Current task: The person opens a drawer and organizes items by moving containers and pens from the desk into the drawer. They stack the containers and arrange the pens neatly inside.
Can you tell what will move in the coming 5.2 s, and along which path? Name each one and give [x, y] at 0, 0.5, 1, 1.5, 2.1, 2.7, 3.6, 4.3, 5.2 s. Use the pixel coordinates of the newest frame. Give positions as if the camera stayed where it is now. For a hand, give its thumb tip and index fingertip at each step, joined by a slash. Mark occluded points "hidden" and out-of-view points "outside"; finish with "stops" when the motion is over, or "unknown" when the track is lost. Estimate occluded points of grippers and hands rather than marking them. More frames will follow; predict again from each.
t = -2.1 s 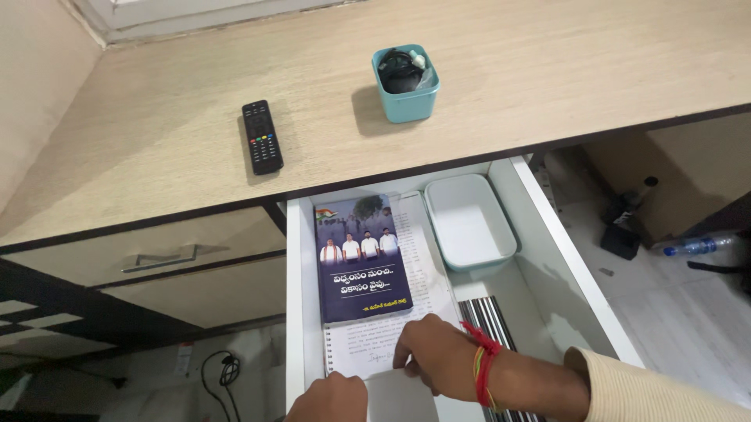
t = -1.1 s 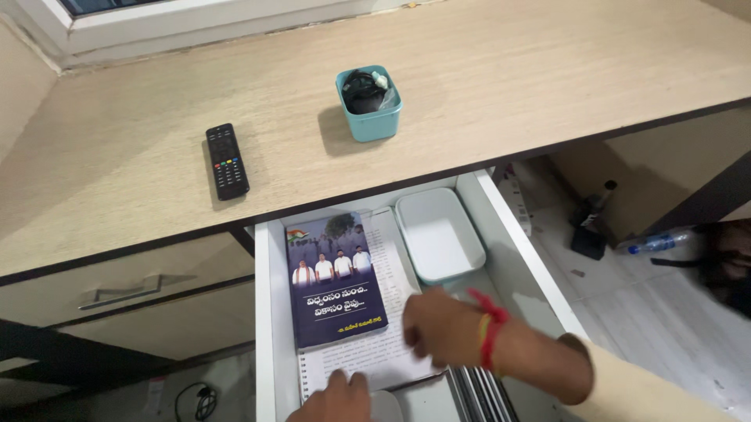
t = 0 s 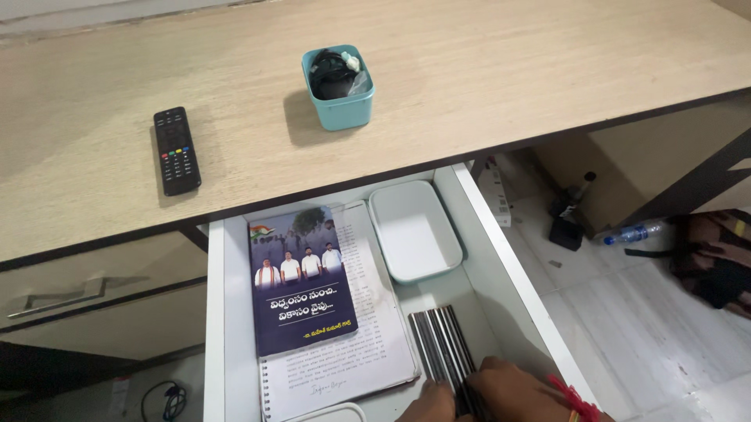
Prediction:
black remote control: [176, 150] [176, 150] [176, 150] [176, 150] [176, 150] [176, 150] [176, 150] [176, 150] [160, 160]
bunch of black and silver pens: [446, 358] [467, 349] [471, 344] [469, 361] stops
left hand: [464, 412]/[442, 391] [470, 399]/[461, 381] [468, 384]/[464, 374] [438, 337]/[427, 314] [387, 272]/[391, 271] [398, 274]/[396, 272] [388, 270]/[386, 270] [379, 263]/[379, 260] [155, 171]/[123, 181]
right hand: [480, 399]/[478, 394] [495, 388]/[494, 385] [482, 383]/[485, 375] [486, 344]/[467, 310] [447, 303]/[412, 260] [431, 296]/[413, 295] [404, 294]/[403, 278] [404, 304]/[391, 292] [390, 303]/[384, 291]

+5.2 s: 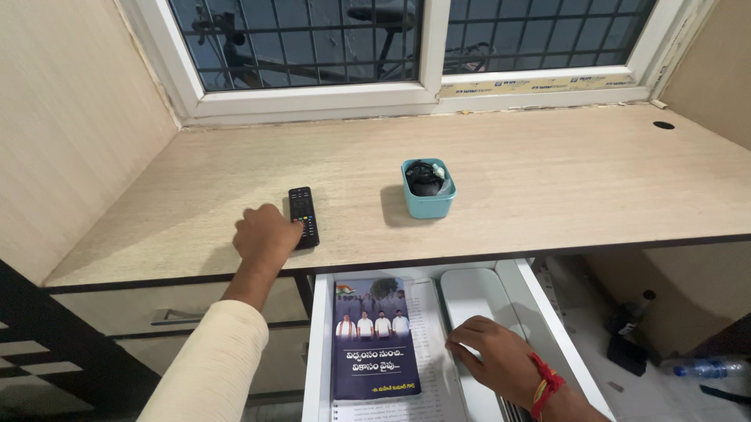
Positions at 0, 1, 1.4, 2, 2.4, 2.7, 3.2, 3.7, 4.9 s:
black remote control: [303, 217] [350, 210] [369, 204] [365, 199] stops
open teal container with cables: [427, 189] [427, 189] [427, 189] [427, 189] [428, 188] [429, 189] [433, 198] [467, 307] [436, 382]
left hand: [302, 224]/[280, 227] [351, 218]/[339, 233] [370, 211]/[360, 223] [408, 181]/[404, 201] [410, 176]/[409, 192] [410, 179]/[410, 188] [412, 189]/[414, 200] [442, 304]/[435, 327] [414, 403]/[403, 394]
right hand: [453, 351]/[449, 341] [456, 351]/[452, 341] [455, 346]/[452, 337] [471, 180]/[470, 184] [453, 179]/[455, 183] [453, 182]/[451, 188] [459, 195]/[457, 199] [501, 309]/[496, 310] [473, 398]/[468, 391]

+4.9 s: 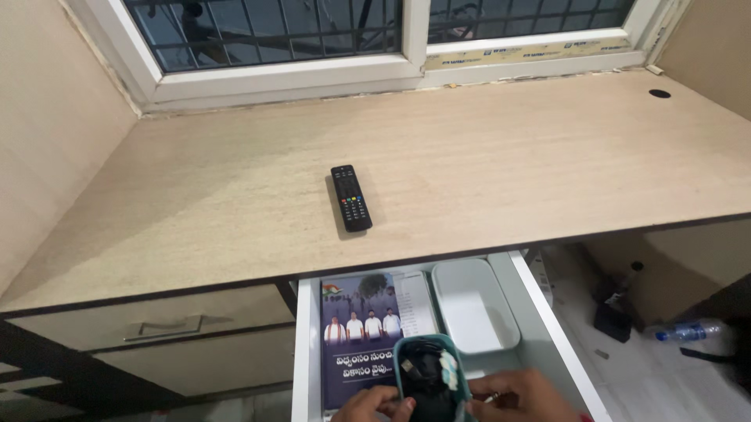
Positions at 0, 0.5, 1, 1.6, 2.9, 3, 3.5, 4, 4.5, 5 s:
open teal container with cables: [431, 381] [386, 355] [368, 341] [346, 299] [345, 309] stops
left hand: [409, 403]/[397, 393] [365, 386]/[353, 359] [379, 397]/[344, 347] [334, 356]/[325, 311] [354, 388]/[355, 350] [356, 396]/[357, 355] [360, 411]/[362, 367] outside outside [428, 413]/outside
right hand: [471, 403]/[465, 393] [419, 362]/[412, 352] [394, 366]/[394, 329] [362, 334]/[369, 296] [382, 369]/[378, 350] [384, 385]/[376, 366] outside/[369, 420] outside outside [460, 355]/[436, 350]

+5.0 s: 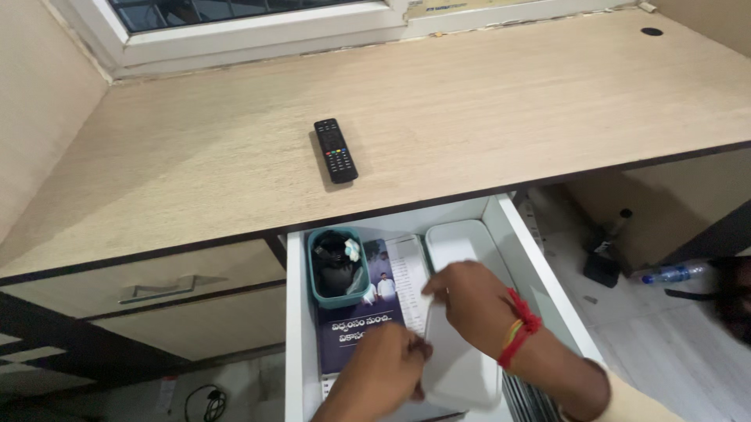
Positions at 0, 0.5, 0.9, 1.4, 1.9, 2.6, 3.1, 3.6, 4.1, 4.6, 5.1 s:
small teal container with white lid: [461, 358] [474, 251] [478, 248] [481, 236] [480, 232] [479, 234] [478, 235] [477, 235] [479, 235] [476, 243] [476, 243]
left hand: [421, 354]/[421, 364] [450, 255]/[450, 274] [447, 251]/[454, 259] [433, 244]/[454, 249] [431, 230]/[447, 238] [433, 233]/[457, 245] [436, 236]/[457, 248] [449, 257]/[448, 251] [435, 269]/[435, 261] [339, 261]/[332, 255] [314, 275]/[316, 273]
right hand: [451, 300]/[427, 297] [458, 264]/[450, 240] [457, 266]/[451, 245] [453, 276]/[457, 228] [447, 285]/[455, 222] [467, 263]/[454, 253] [463, 257]/[456, 252] [464, 249]/[459, 250] [456, 250]/[450, 244] [387, 314]/[382, 311] [361, 272]/[361, 274]

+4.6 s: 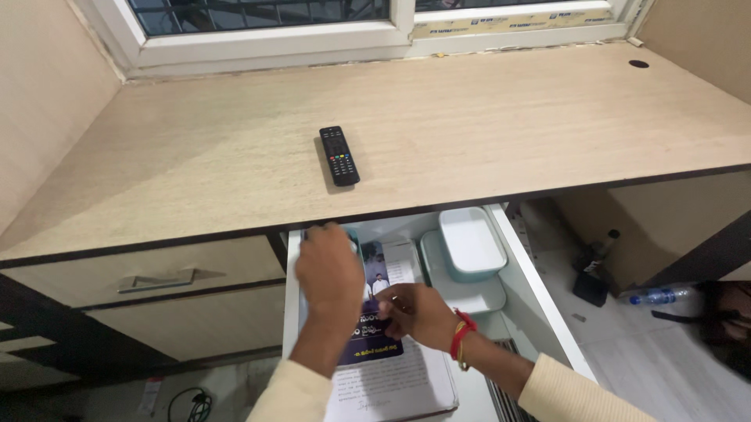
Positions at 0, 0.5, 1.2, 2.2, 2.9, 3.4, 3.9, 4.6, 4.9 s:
open teal container with cables: [350, 244] [339, 258] [350, 283] [332, 261] stops
small teal container with white lid: [472, 243] [472, 243] [472, 243] [472, 243] [476, 239] [456, 247] [444, 265] [423, 360] [408, 417]
left hand: [343, 251]/[337, 245] [319, 264]/[320, 262] [348, 317]/[334, 290] [349, 298]/[344, 266] [458, 233]/[445, 242] [439, 242]/[433, 252] [423, 259]/[416, 272] [384, 261]/[363, 301] [377, 262]/[359, 301]
right hand: [386, 307]/[381, 304] [362, 265]/[362, 268] [379, 293]/[376, 290] [376, 265]/[372, 255] [493, 238]/[488, 235] [476, 240]/[477, 228] [462, 251]/[463, 251] [415, 319]/[408, 318] [398, 392]/[388, 392]

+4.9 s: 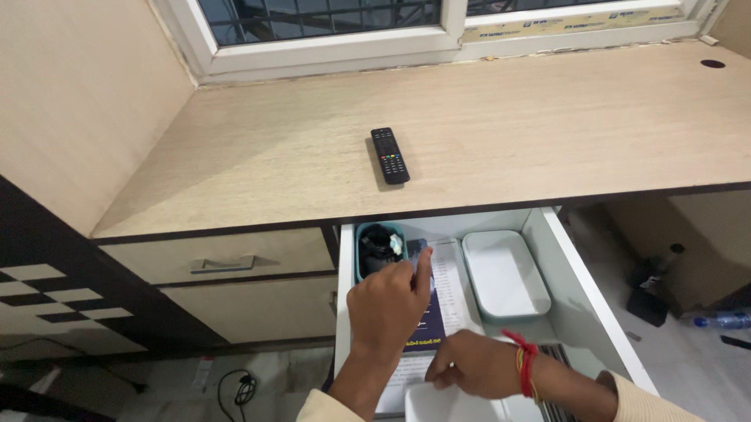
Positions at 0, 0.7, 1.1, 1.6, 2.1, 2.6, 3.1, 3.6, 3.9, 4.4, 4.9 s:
small teal container with white lid: [452, 407] [420, 420] [417, 420] [425, 419] [417, 420] [419, 415] hidden hidden hidden hidden hidden
left hand: [428, 253]/[409, 290] [424, 256]/[408, 289] [427, 258]/[411, 290] [430, 260]/[413, 295] [432, 262]/[415, 294] [464, 291]/[448, 298] [485, 287]/[476, 289] [488, 286]/[480, 286] [489, 290]/[480, 293] [491, 296]/[478, 293] [488, 283]/[477, 283]
right hand: [442, 382]/[432, 382] [423, 405]/[411, 403] [451, 366]/[451, 374] outside outside [495, 317]/[504, 301] [505, 330]/[497, 273] [510, 324]/[496, 272] [510, 321]/[495, 271] [510, 321]/[493, 272] [502, 327]/[489, 259]

